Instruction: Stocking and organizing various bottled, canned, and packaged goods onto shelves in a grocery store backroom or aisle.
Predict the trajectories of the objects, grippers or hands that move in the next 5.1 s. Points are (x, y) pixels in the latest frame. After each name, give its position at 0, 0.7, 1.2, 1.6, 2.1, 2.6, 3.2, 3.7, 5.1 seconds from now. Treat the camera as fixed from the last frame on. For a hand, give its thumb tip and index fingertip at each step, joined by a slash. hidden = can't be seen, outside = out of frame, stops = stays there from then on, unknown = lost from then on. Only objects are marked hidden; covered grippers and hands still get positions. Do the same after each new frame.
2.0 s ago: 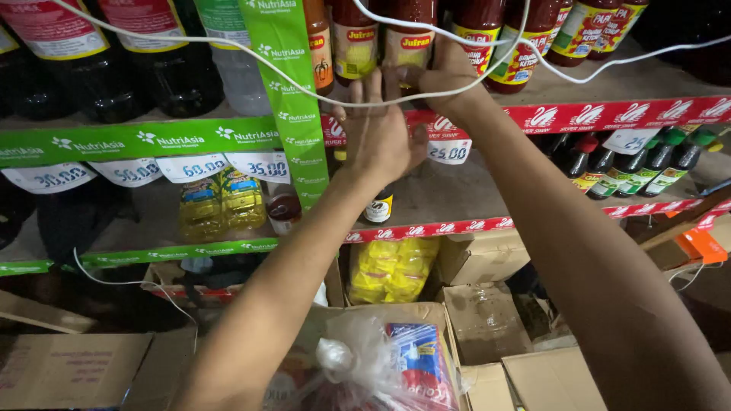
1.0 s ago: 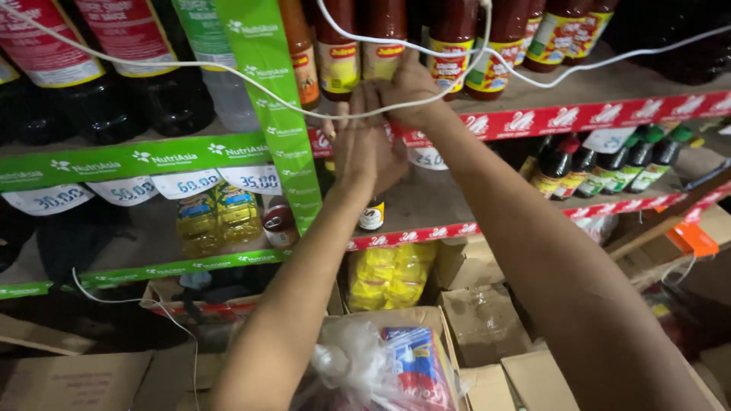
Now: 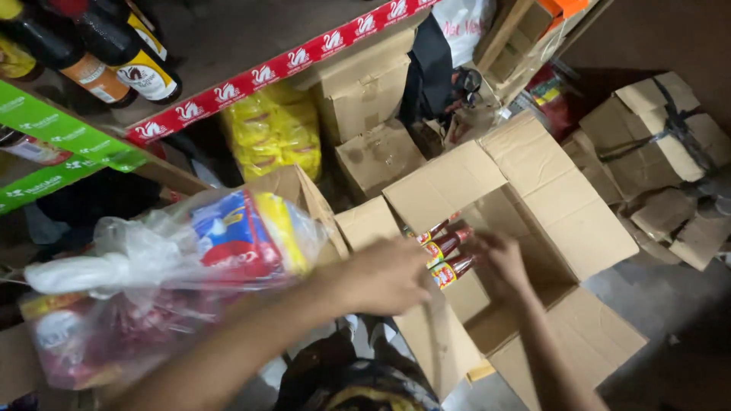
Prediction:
Papa banana ketchup bottle: (452, 271) (461, 270) (484, 268) (505, 235) (394, 129) outside outside outside outside
left hand: (423, 298)/(416, 276) (455, 286)/(451, 278) (469, 286)/(461, 279) (499, 271)/(490, 250) (390, 185)/(373, 150) (181, 53)/(135, 7) outside outside outside
right hand: (476, 243)/(471, 235) (436, 277)/(433, 280) (469, 291)/(469, 290) (491, 269)/(507, 254) (404, 193)/(415, 149) (192, 69)/outside outside outside outside

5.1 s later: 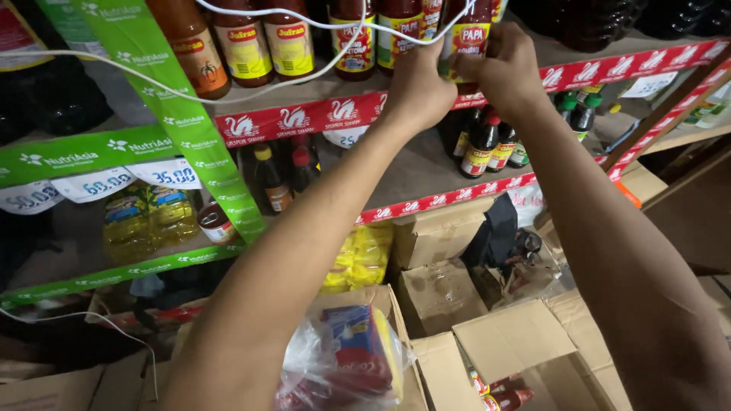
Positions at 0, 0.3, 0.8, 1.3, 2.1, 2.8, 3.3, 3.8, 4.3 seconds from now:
Papa banana ketchup bottle: (471, 34) (459, 26) (445, 20) (438, 26) hidden hidden hidden hidden hidden
Papa banana ketchup bottle: (505, 401) (505, 401) (505, 401) (505, 401) (505, 401) (486, 399) (510, 410) (583, 401) (578, 265)
left hand: (448, 78)/(452, 39) (438, 94)/(438, 39) (427, 107)/(424, 52) (429, 113)/(421, 53) (525, 318)/(522, 311) (486, 401)/(474, 389) outside/(490, 401) outside/(565, 410) (564, 290)/(552, 273)
right hand: (458, 60)/(465, 35) (452, 49)/(457, 23) (434, 43)/(446, 16) (427, 45)/(437, 18) (559, 323)/(561, 313) (466, 408)/outside outside outside/(583, 403) (566, 302)/(569, 269)

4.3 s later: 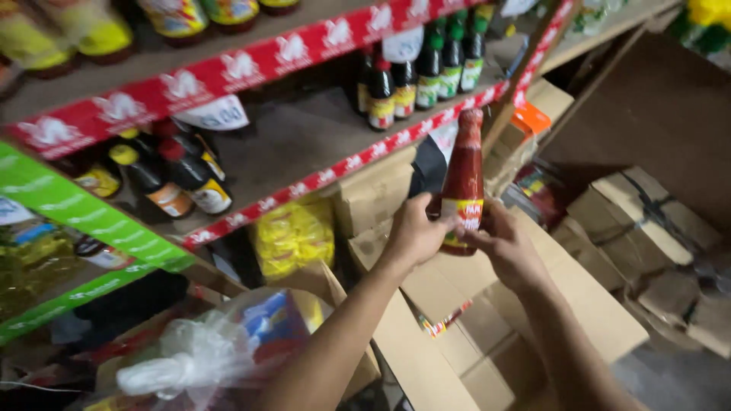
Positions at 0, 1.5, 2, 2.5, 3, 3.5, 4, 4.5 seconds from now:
Papa banana ketchup bottle: (463, 192) outside outside outside stops
left hand: (458, 219)/(447, 206) (339, 59)/outside (341, 69)/outside (335, 68)/(311, 1) (376, 108)/(378, 87) (466, 351)/(458, 341) (457, 347)/(431, 333) (448, 345)/(428, 338)
right hand: (459, 230)/(460, 198) outside outside (359, 4)/outside (495, 210)/(496, 204) (459, 356)/(451, 346) (448, 348)/(436, 348) (440, 354)/(438, 353)

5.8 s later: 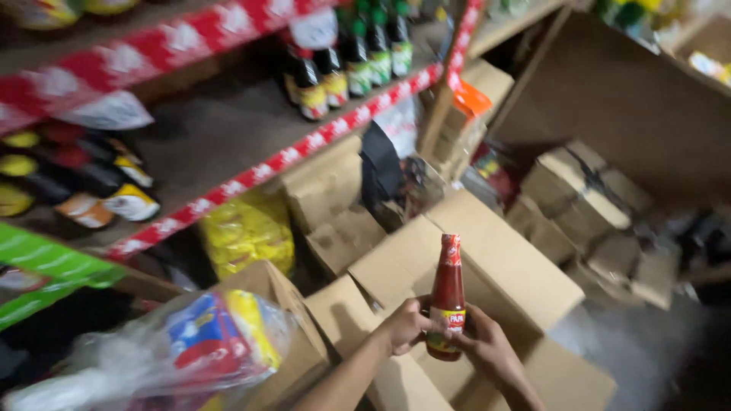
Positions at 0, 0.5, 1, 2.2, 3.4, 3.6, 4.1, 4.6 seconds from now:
Papa banana ketchup bottle: (447, 304) (372, 184) outside outside outside hidden hidden hidden
left hand: (449, 327)/(456, 305) (384, 207)/(379, 192) (325, 74)/(316, 47) (283, 63)/outside (289, 74)/outside (288, 76)/(283, 57) (428, 326)/(421, 312) (408, 314)/(392, 280)
right hand: (445, 332)/(447, 304) (389, 217)/(383, 194) (313, 44)/(314, 33) outside (312, 19)/outside (388, 115)/(387, 96) (449, 340)/(444, 334) (424, 374)/(423, 367)

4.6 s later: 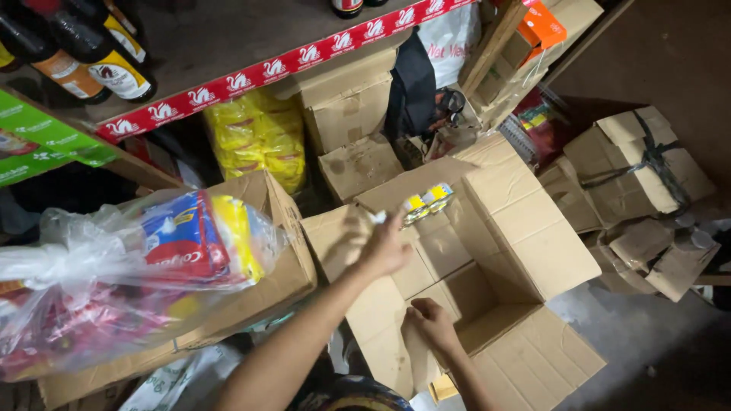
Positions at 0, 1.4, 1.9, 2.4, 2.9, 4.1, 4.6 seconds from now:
large open cardboard box: (457, 274) (448, 246) stops
green and white can: (382, 218) (381, 212) (388, 222) (393, 288) (368, 312) (388, 279) (389, 272)
green and yellow can: (413, 205) (413, 205) (413, 205) (413, 205) (413, 205) (411, 264) (418, 262)
green and yellow can: (437, 195) (437, 195) (437, 195) (437, 195) (437, 195) (437, 195) (428, 175)
left hand: (409, 249)/(401, 212) (392, 267)/(381, 235) (389, 257)/(374, 238) (387, 281)/(400, 290) (371, 326)/(383, 309) (396, 294)/(399, 281) (396, 284)/(398, 271)
right hand: (411, 308)/(412, 302) (377, 224)/(384, 219) (401, 232)/(403, 228) (427, 289)/(399, 255) (420, 192)/(414, 204) (410, 269)/(424, 247) (422, 193)/(451, 176)

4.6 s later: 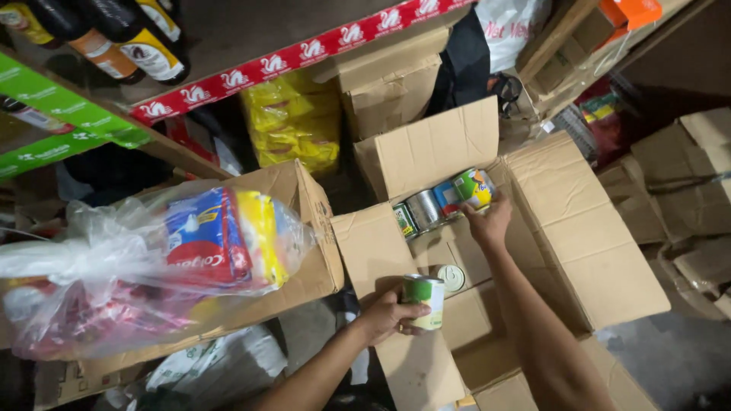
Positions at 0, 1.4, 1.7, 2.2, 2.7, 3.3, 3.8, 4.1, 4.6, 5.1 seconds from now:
green and white can: (423, 303) (429, 300) (457, 320) (474, 323) stops
green and yellow can: (474, 188) (482, 278) stops
blue and red can: (448, 196) (448, 196) (448, 196) (448, 196) (448, 196) (448, 196) (455, 195) (456, 197) (461, 200) (471, 211)
left hand: (427, 310)/(429, 292) (429, 306)/(430, 292) (463, 342)/(449, 308) (442, 306)/(437, 293) (438, 302)/(438, 293) (439, 297)/(440, 292) (437, 297)/(440, 291) (436, 299)/(440, 293) (436, 296)/(439, 292) (434, 293)/(438, 291)
right hand: (463, 204)/(498, 188) (476, 285)/(494, 266) (463, 318)/(456, 294) (460, 328)/(489, 307) (480, 306)/(500, 297) (471, 221)/(473, 218) (458, 203)/(456, 206) (455, 209)/(462, 208) (466, 211)/(464, 212) (493, 219)/(475, 217)

